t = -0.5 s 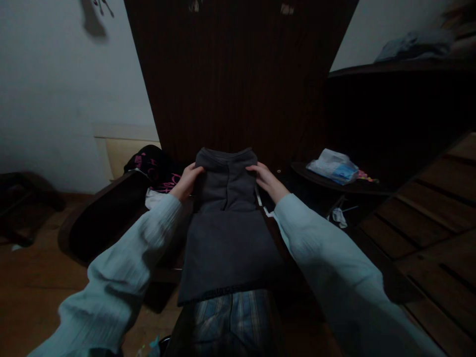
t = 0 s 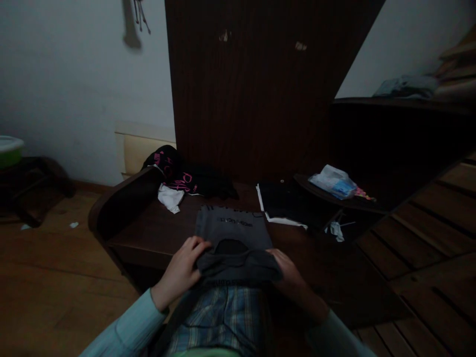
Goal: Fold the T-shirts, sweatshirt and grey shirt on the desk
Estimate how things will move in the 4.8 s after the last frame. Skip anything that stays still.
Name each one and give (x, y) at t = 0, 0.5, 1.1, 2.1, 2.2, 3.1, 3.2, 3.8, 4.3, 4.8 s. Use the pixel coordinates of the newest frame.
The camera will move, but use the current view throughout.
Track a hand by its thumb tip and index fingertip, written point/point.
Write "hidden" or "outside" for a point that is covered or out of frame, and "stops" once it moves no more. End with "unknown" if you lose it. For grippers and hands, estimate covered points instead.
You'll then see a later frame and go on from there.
left hand: (204, 260)/(213, 248) (199, 277)/(214, 264) (196, 287)/(209, 278) (204, 203)/(202, 205) (207, 202)/(204, 205) (202, 203)/(203, 205) (203, 205)/(203, 204) (202, 205)/(200, 204) (203, 206)/(204, 206) (204, 208)/(205, 206)
right hand: (269, 268)/(263, 257) (272, 276)/(261, 264) (281, 284)/(268, 281) (262, 211)/(260, 211) stops

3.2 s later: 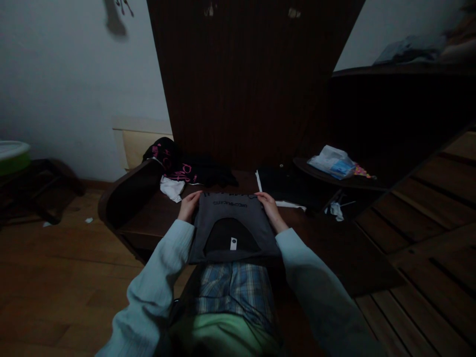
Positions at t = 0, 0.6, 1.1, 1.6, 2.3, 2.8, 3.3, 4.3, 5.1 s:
grey T-shirt with black lettering: (233, 226) (234, 226) (232, 226) (234, 226) (233, 228) (234, 229) (232, 231) (237, 216) (235, 224)
left hand: (202, 192)/(203, 191) (201, 193)/(200, 192) (203, 194)/(204, 193) (203, 195)/(204, 193) (208, 205)/(208, 196) (205, 216)/(209, 213) (207, 215)/(209, 215) (194, 229)/(198, 220) (209, 256)/(213, 234)
right hand: (257, 196)/(256, 196) (257, 197)/(257, 195) (260, 199)/(258, 197) (259, 196)/(257, 196) (260, 210)/(258, 201) (261, 236)/(259, 230) (267, 244)/(272, 233) (264, 187)/(264, 184) (258, 210)/(251, 201)

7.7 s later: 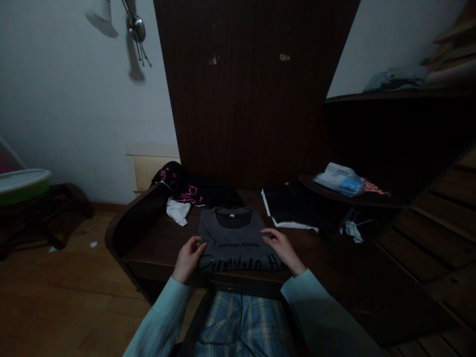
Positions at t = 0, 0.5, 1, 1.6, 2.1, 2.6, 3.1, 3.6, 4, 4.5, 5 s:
grey T-shirt with black lettering: (237, 240) (236, 242) (236, 240) (242, 237) (261, 242) (297, 198) (294, 199) (293, 200) (289, 201) (290, 205) (288, 199)
left hand: (207, 243)/(205, 242) (208, 231)/(208, 219) (208, 226)/(208, 216) (203, 236)/(196, 227) (209, 247)/(207, 230) (256, 212)/(256, 197) (276, 208)/(272, 201) (275, 210)/(272, 203) (276, 211)/(272, 204) (263, 208)/(260, 199) (209, 204)/(209, 200)
right hand: (262, 236)/(260, 231) (257, 224)/(254, 220) (258, 220)/(254, 217) (266, 228)/(268, 228) (261, 244)/(260, 227) (312, 200)/(308, 188) (315, 208)/(310, 201) (310, 205)/(306, 201) (301, 197)/(301, 195) (268, 202)/(269, 197) (255, 209)/(249, 205)

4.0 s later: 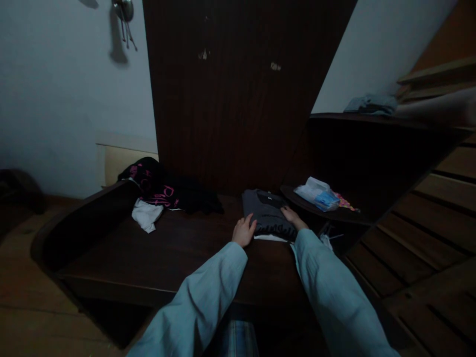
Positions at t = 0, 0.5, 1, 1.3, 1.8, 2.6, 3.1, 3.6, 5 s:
black T-shirt with pink lettering: (168, 189) (168, 189) (167, 189) (168, 192) (165, 192) (170, 198) (178, 195) (204, 215) hidden
left hand: (255, 221)/(252, 214) (242, 218)/(240, 207) (185, 209)/(185, 204) (174, 202)/(180, 200) (177, 211)/(185, 213) (168, 220)/(172, 210) (175, 212)/(173, 209) (170, 218)/(170, 214) (199, 214)/(200, 208)
right hand: (282, 208)/(282, 206) (248, 211)/(250, 206) (233, 219)/(228, 213) (221, 223)/(223, 212) (205, 212)/(204, 211) (187, 226)/(188, 221) (232, 206)/(229, 205) unknown

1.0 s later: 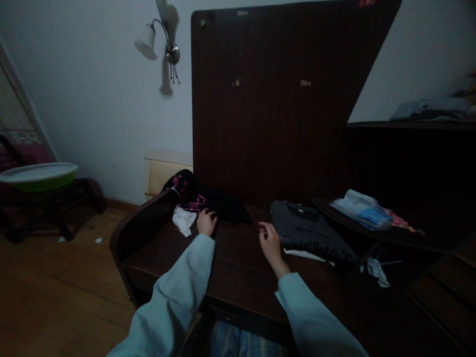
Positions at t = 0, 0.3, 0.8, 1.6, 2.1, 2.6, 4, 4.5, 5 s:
black T-shirt with pink lettering: (204, 198) (206, 201) (204, 201) (207, 207) (214, 204) (234, 224) hidden (237, 248) (237, 279)
left hand: (216, 218)/(216, 213) (207, 210)/(212, 208) (211, 219)/(218, 221) (201, 226)/(204, 217) (207, 219)/(204, 216) (202, 225)/(202, 221) (228, 223)/(229, 217) (205, 215)/(208, 209) (231, 244)/(236, 233)
right hand: (264, 230)/(258, 224) (251, 233)/(252, 222) (235, 221)/(234, 220) (219, 234)/(220, 229) (262, 217)/(260, 216) unknown

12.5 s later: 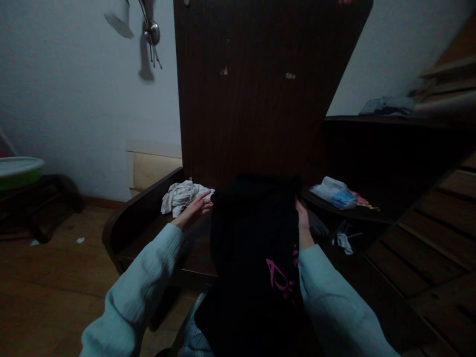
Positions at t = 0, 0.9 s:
black T-shirt with pink lettering: (255, 263) (224, 263)
left hand: (209, 204)/(211, 195) (182, 208)/(179, 203)
right hand: (291, 195)/(282, 195) (277, 207)/(277, 207)

